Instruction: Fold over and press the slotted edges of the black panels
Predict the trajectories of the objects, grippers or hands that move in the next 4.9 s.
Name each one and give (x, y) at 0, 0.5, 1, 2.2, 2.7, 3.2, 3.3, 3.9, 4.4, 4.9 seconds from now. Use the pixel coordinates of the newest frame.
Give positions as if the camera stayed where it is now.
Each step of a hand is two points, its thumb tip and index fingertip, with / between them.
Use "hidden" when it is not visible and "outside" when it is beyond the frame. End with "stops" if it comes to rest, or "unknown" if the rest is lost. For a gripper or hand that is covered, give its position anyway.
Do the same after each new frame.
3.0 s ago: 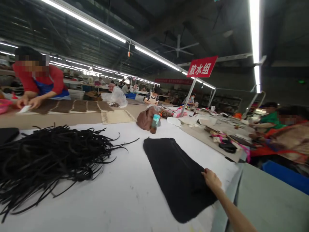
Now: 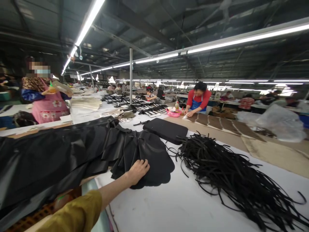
black slotted fabric panel: (154, 158) (151, 159) (157, 159) hidden outside outside outside outside outside outside
left hand: (141, 177)/(149, 166) (149, 139)/(152, 137) (155, 181)/(162, 179) (148, 165)/(149, 162) outside/(194, 218) outside outside outside (188, 198)/(189, 200) (187, 208)/(186, 206)

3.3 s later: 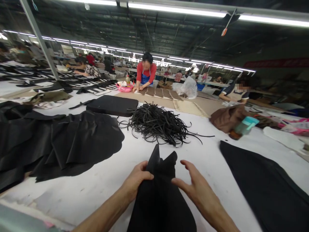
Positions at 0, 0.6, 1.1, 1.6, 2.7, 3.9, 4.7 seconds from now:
black slotted fabric panel: (162, 198) (158, 199) (168, 200) (165, 206) (164, 197) (154, 203) (154, 201)
left hand: (153, 179)/(155, 168) (156, 163)/(157, 165) (132, 153)/(134, 154) (131, 160)/(131, 159) (129, 151)/(127, 150) (136, 147)/(133, 137) outside/(185, 213)
right hand: (177, 179)/(182, 164) (166, 170)/(163, 174) (205, 167)/(204, 175) (208, 180)/(206, 187) (204, 162)/(203, 170) (191, 174)/(193, 184) (197, 173)/(200, 184)

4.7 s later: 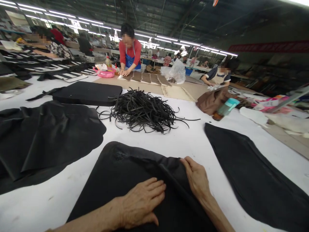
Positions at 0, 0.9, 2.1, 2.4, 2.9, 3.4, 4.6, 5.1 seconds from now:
black slotted fabric panel: (140, 193) (146, 193) (142, 199) (145, 199) (151, 199) (151, 201) (145, 192) (144, 185)
left hand: outside/(172, 200) outside/(173, 200) outside/(159, 193) (146, 194)/(149, 193) (143, 162)/(145, 166) (141, 162)/(145, 162) (112, 174)/(122, 181) (116, 160)/(125, 160)
right hand: (184, 158)/(187, 168) (199, 145)/(198, 142) (150, 137)/(151, 131) (169, 146)/(166, 144) (166, 161)/(162, 161) (169, 161)/(163, 164) (178, 159)/(182, 155) (169, 145)/(171, 146)

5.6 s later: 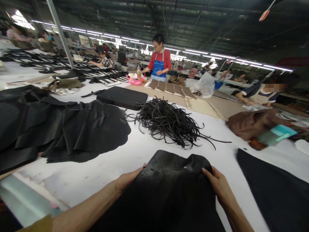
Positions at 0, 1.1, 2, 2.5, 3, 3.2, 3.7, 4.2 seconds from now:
black slotted fabric panel: (167, 198) (163, 201) (159, 226) outside (164, 228) (160, 225) (153, 230) (157, 228)
right hand: (202, 168)/(202, 169) (220, 185)/(218, 195) outside outside unknown

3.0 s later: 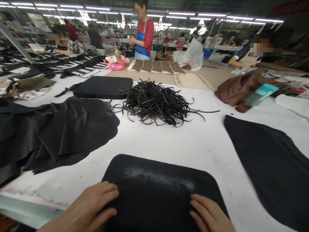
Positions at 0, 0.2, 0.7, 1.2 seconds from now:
black slotted fabric panel: (158, 200) (155, 199) (150, 204) (152, 202)
left hand: (110, 211)/(121, 198) (139, 167)/(142, 169) (150, 166)/(145, 164) (149, 158)/(145, 161)

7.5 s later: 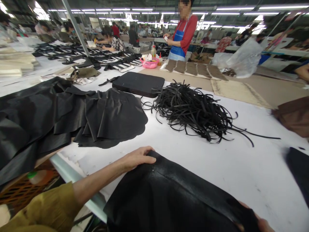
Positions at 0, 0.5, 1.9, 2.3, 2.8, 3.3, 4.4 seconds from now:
black slotted fabric panel: (171, 203) (180, 214) (188, 187) stops
thin black strip: hidden hidden hidden hidden (188, 160) (190, 180) (189, 192)
left hand: (156, 159)/(157, 155) (137, 181)/(154, 172) unknown

